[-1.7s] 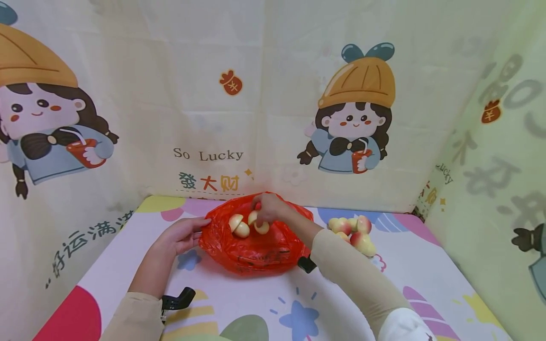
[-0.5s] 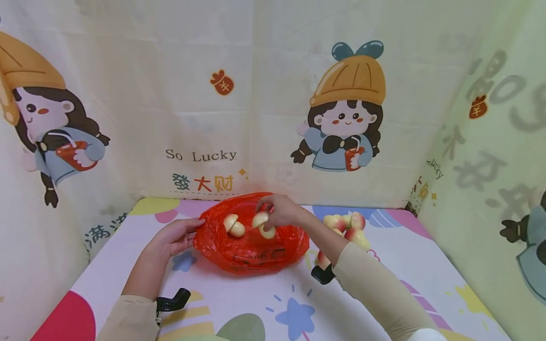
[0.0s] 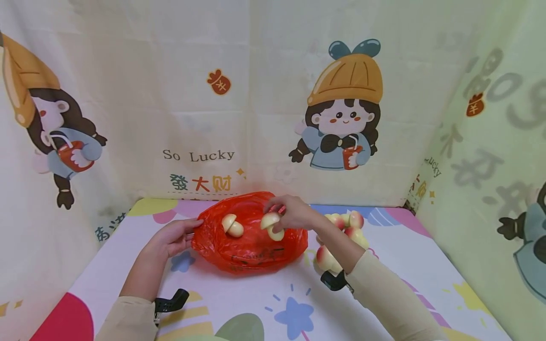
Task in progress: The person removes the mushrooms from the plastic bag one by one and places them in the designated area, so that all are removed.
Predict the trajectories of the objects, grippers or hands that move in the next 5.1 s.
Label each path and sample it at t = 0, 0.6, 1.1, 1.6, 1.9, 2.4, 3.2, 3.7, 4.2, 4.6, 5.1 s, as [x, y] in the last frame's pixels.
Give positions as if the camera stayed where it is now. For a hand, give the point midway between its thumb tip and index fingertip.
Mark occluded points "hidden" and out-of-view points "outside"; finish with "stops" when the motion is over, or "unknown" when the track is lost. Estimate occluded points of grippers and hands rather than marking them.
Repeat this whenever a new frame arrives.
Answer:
cream toy mushroom with red-tinged cap: [272, 225] [286, 227] [298, 229] [314, 229] [323, 231] [333, 234] [348, 238] [352, 243] [354, 249] [358, 251] [357, 254]
right hand: [267, 224] [281, 225] [293, 228] [309, 229] [318, 229] [330, 233] [346, 237] [349, 242] [351, 248] [355, 251] [355, 255]

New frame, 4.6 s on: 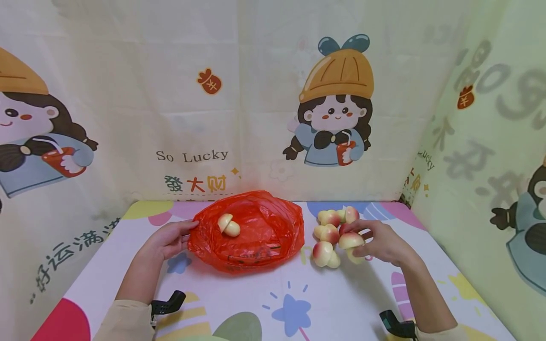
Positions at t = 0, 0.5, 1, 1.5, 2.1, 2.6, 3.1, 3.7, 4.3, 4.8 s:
cream toy mushroom with red-tinged cap: [352, 246] [351, 248] [345, 250] [343, 252] [340, 255] [339, 257] [339, 257] [335, 253] stops
right hand: [350, 247] [350, 250] [349, 252] [347, 253] [344, 251] [343, 250] [349, 250] [353, 249] [343, 236] [326, 231]

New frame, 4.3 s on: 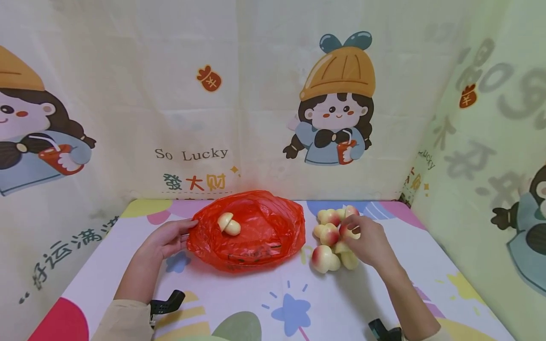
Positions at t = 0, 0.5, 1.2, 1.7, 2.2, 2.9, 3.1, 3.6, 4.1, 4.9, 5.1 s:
right hand: [344, 235] [327, 230] [305, 219] [289, 212] [270, 206] [257, 207] [253, 207] [244, 209] [240, 211] [228, 218] [226, 219]

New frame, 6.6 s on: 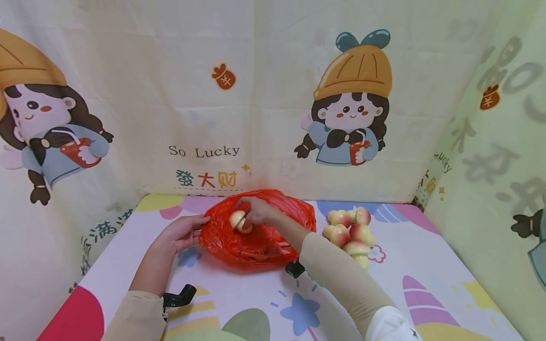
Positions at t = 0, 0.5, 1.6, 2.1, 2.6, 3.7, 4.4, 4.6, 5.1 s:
cream toy mushroom with red-tinged cap: [241, 222] [242, 223] [254, 222] [260, 221] [268, 221] [297, 225] [316, 235] [319, 240] [333, 253]
right hand: [237, 221] [240, 222] [252, 220] [259, 220] [267, 221] [297, 223] [317, 235] [320, 239] [333, 252]

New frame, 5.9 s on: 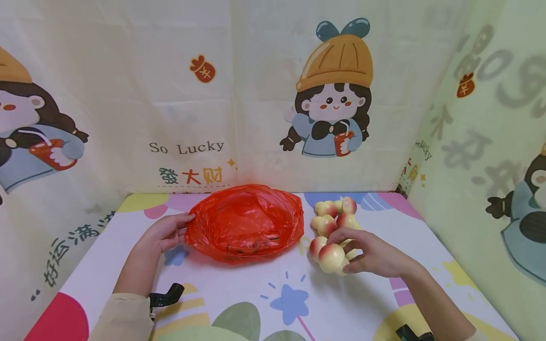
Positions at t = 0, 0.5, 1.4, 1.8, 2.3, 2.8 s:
cream toy mushroom with red-tinged cap: [333, 259] [346, 267] stops
right hand: [336, 260] [349, 268] stops

